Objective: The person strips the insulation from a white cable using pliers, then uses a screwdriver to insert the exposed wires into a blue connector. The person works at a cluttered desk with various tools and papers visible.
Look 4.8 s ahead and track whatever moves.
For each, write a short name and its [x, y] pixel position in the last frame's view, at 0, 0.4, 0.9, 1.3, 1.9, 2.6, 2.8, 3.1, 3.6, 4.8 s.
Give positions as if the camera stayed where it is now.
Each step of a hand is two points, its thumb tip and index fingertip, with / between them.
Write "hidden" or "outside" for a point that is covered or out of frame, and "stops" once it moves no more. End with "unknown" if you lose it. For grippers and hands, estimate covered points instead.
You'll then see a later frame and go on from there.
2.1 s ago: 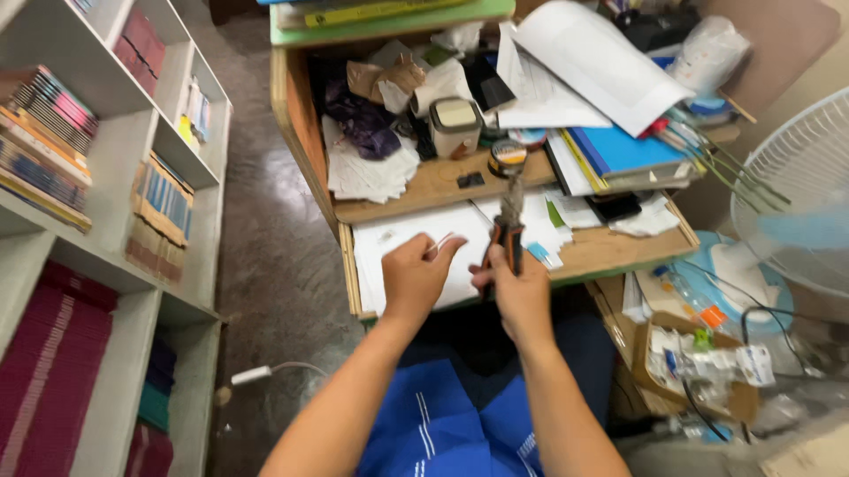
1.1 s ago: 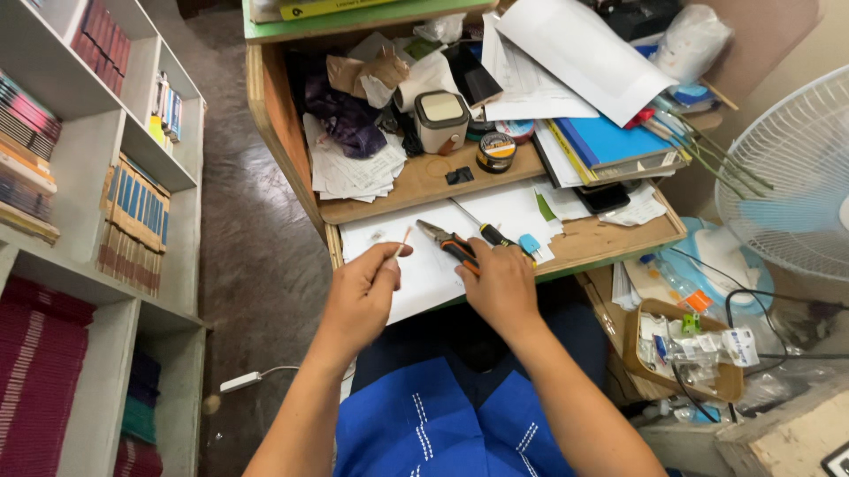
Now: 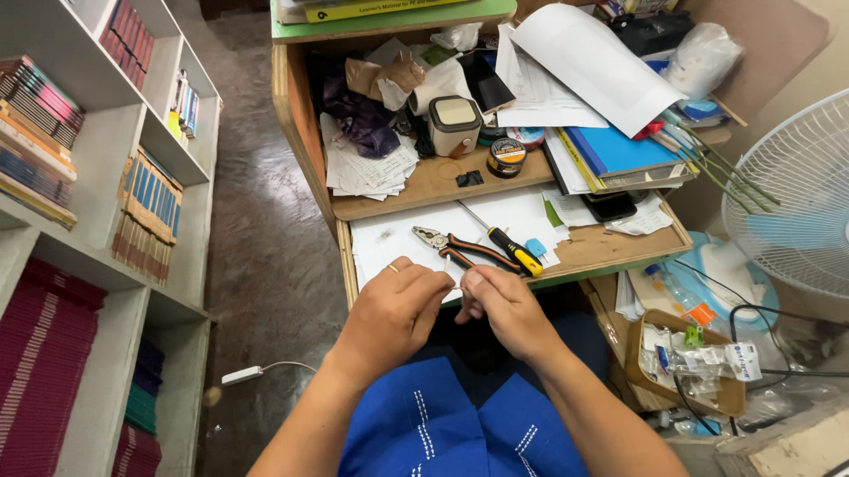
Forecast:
black and orange pliers: [462, 249] [462, 249] [462, 249] [462, 249] [462, 249] [462, 249] [462, 249] [449, 248] [451, 249] [460, 296]
white cable: [395, 269] [444, 286] [456, 287] [459, 292] [454, 288] [465, 290] [422, 285] [424, 265] [428, 266] [431, 269]
left hand: [445, 287]/[455, 281] [441, 285]/[448, 282] [449, 290]/[454, 284] [453, 295]/[460, 288] [460, 299]/[459, 258] [452, 300]/[469, 294] [428, 284]/[439, 272] [412, 272]/[423, 266] [419, 275]/[426, 269] [420, 279]/[432, 272]
right hand: [465, 274]/[463, 304] [459, 291]/[462, 280] [486, 276]/[475, 274] [472, 287]/[473, 293] [478, 287]/[479, 287] [479, 278]/[480, 292] [506, 255]/[491, 269] [462, 266]/[459, 241] [456, 271]/[458, 239] [454, 319]/[445, 306]

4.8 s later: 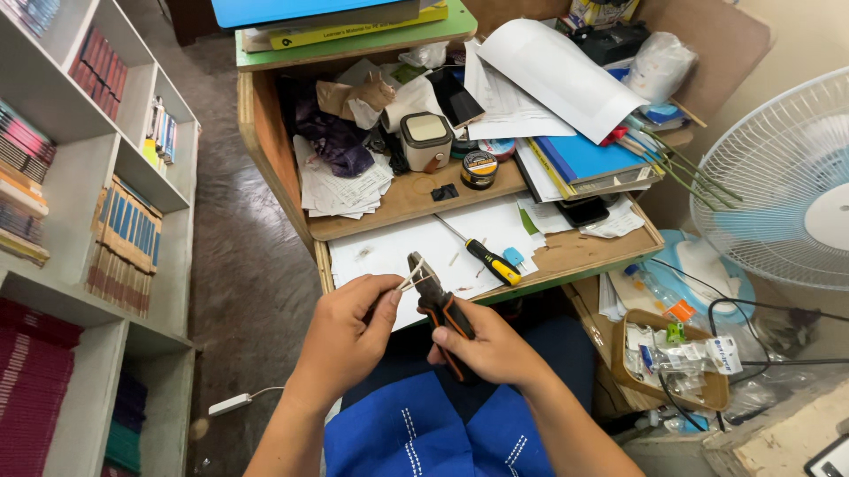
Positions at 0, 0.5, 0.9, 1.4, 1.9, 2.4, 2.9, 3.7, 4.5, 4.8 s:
black and orange pliers: [439, 309] [438, 299] [437, 314] [438, 322] [443, 322] [446, 316] [446, 317] [420, 291] [410, 292] [410, 293]
white cable: [407, 284] [405, 293] [419, 313] [426, 325] [430, 325] [443, 325] [434, 321] [376, 284] [388, 286] [390, 286]
left hand: [397, 295]/[408, 286] [389, 297]/[408, 296] [408, 309]/[429, 322] [413, 329]/[417, 347] [417, 333]/[424, 346] [436, 341]/[434, 341] [428, 334]/[425, 332] [380, 285]/[388, 298] [385, 288]/[405, 301] [385, 291]/[404, 303]
right hand: [435, 332]/[426, 319] [433, 327]/[433, 330] [408, 336]/[414, 331] [426, 333]/[424, 298] [425, 332]/[423, 296] [429, 327]/[423, 301] [433, 335]/[422, 316] [413, 319]/[419, 325] [400, 317]/[399, 288] [400, 318]/[399, 294]

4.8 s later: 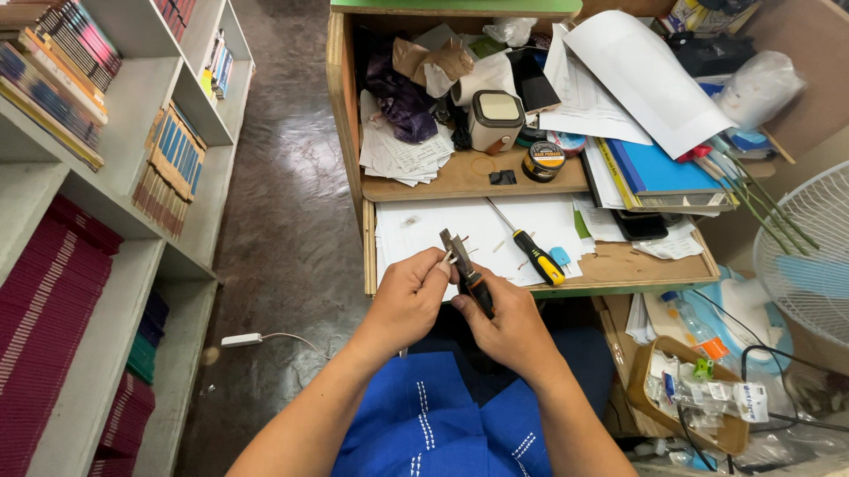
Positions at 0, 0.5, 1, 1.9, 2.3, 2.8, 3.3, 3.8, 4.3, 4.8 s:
black and orange pliers: [468, 272] [467, 271] [469, 271] [466, 273] [475, 268] [483, 281] [482, 279] [481, 283] [485, 286] [488, 286]
white cable: [448, 261] [447, 262] [448, 261] [452, 260] [462, 270] [470, 281] [474, 283] [472, 287] stops
left hand: [443, 264]/[459, 280] [443, 265]/[459, 281] [445, 265]/[462, 281] [442, 266]/[446, 266] [461, 270]/[468, 268] [464, 273]/[462, 266] [463, 274]/[470, 282] [461, 279]/[464, 282] [470, 278]/[468, 285] [473, 279]/[470, 286]
right hand: [451, 294]/[454, 271] [451, 291]/[456, 275] [451, 290]/[456, 275] [457, 295]/[457, 289] [460, 291]/[461, 292] [469, 284]/[473, 280] [462, 290]/[469, 283] [465, 300]/[469, 293] [466, 302]/[473, 297] [469, 299]/[479, 296]

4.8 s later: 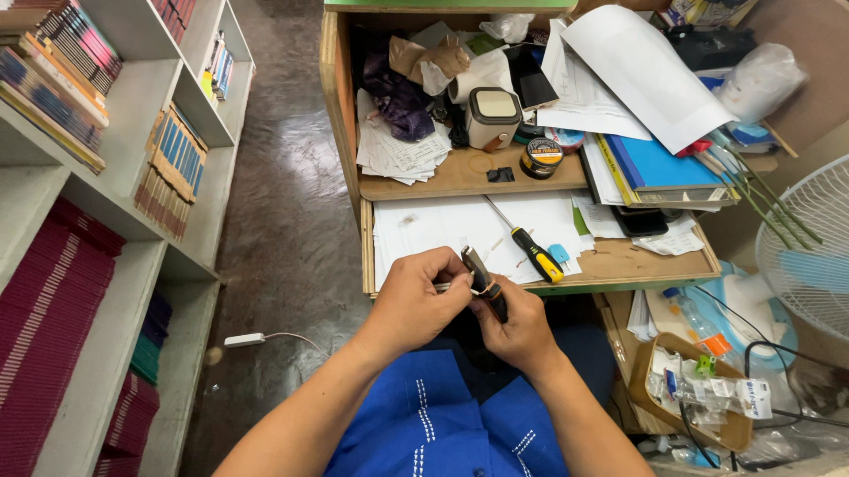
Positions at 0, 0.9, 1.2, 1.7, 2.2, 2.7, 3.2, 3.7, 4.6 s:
black and orange pliers: [484, 284] [479, 286] [480, 286] [481, 281] [498, 291] [469, 283] stops
white cable: [468, 289] [447, 284] [448, 283] [451, 283] [492, 302] [451, 275] [445, 280] [446, 268] [424, 264]
left hand: [468, 276]/[465, 284] [460, 277]/[449, 283] [463, 276]/[450, 282] [463, 274]/[459, 278] [489, 300]/[488, 303] [443, 263]/[444, 269] [438, 273]/[438, 280] [445, 270]/[428, 273] [437, 269]/[442, 280]
right hand: [465, 296]/[475, 293] [470, 309]/[465, 276] [467, 305]/[466, 280] [466, 294]/[468, 281] [462, 319]/[468, 281] [467, 312]/[469, 282] [463, 313]/[466, 268] [491, 334]/[484, 316] [486, 326]/[483, 309]

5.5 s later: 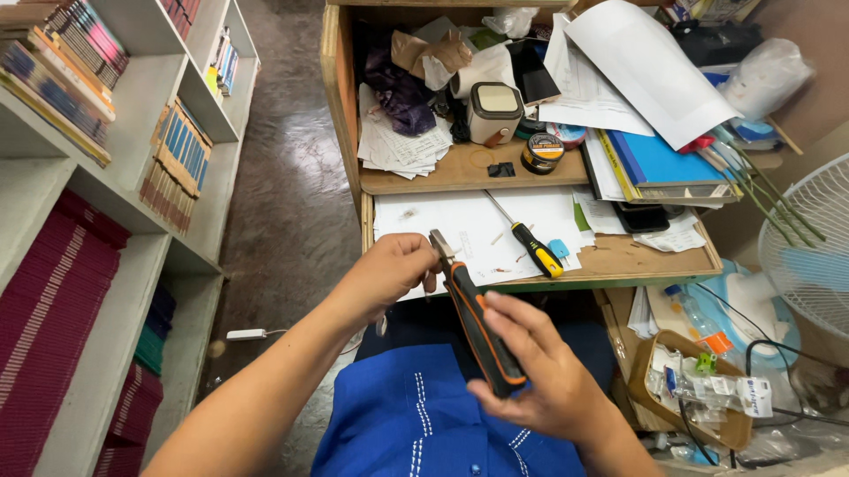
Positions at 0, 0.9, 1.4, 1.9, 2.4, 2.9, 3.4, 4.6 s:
black and orange pliers: [471, 307] [521, 297] [457, 267] [450, 273] [461, 298] [580, 330] [539, 318] [447, 280]
white cable: [434, 264] [545, 323] [436, 235] [432, 234] [443, 239] [504, 335] [547, 381] [424, 243]
left hand: [436, 260]/[434, 274] [508, 318]/[490, 335] [426, 228]/[436, 240] [426, 229]/[428, 245] [439, 233]/[435, 257] [506, 331]/[486, 349] [526, 375]/[506, 384] [416, 243]/[412, 257]
right hand: [471, 386]/[488, 314] [520, 241]/[496, 247] [473, 322]/[447, 291] [465, 368]/[470, 306] [441, 397]/[459, 322] [623, 350]/[582, 279] [543, 230]/[515, 227] [469, 336]/[464, 294]

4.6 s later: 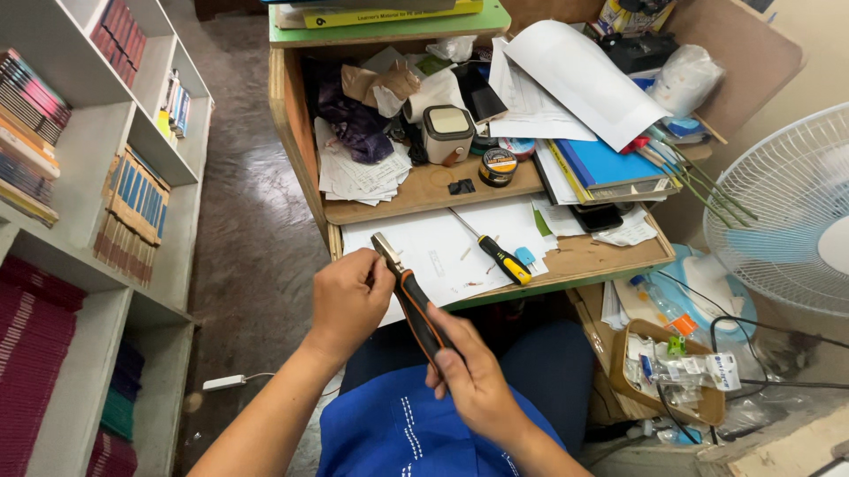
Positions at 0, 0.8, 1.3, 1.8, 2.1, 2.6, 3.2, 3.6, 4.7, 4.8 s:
black and orange pliers: [413, 297] [523, 350] [421, 300] [444, 293] [458, 298] [455, 291] [462, 267] [472, 238] [536, 228] [520, 217]
white cable: [386, 264] [501, 426] [400, 256] [427, 296] [429, 294] [435, 292] [414, 291] [393, 271] [429, 273] [435, 280]
left hand: [378, 265]/[376, 279] [482, 419]/[469, 429] [387, 254]/[396, 276] [423, 281]/[424, 307] [449, 298]/[441, 308] [469, 322]/[435, 299] [455, 282]/[413, 285] [431, 287]/[400, 281] [423, 285]/[433, 272] [430, 290]/[436, 283]
right hand: [440, 350]/[430, 309] [565, 229]/[518, 276] [460, 307]/[405, 327] [439, 322]/[438, 300] [443, 325]/[444, 313] [456, 318]/[449, 297] [449, 295]/[446, 287] [464, 273]/[465, 271] [541, 238]/[546, 225] [516, 253]/[518, 236]

